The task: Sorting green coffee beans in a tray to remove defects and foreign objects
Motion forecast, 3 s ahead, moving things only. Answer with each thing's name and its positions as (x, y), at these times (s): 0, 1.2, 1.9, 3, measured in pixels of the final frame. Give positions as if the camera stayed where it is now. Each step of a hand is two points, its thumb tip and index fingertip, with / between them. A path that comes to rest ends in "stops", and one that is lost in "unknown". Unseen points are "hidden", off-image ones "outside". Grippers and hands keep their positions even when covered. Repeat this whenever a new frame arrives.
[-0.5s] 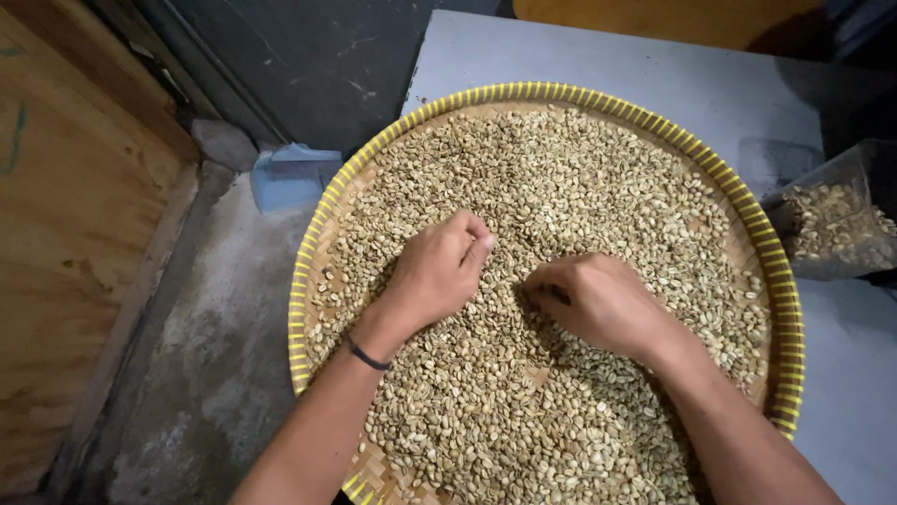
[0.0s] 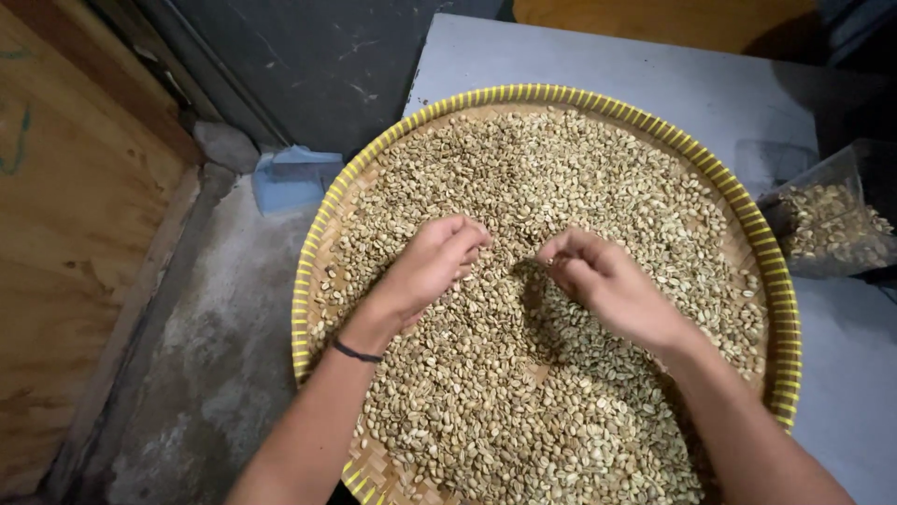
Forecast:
left hand: (477, 233)/(494, 243) (497, 256)/(506, 248) (509, 243)/(509, 254) (514, 236)/(522, 228)
right hand: (569, 263)/(544, 272) (528, 274)/(524, 269) (563, 242)/(545, 215) (562, 253)/(546, 248)

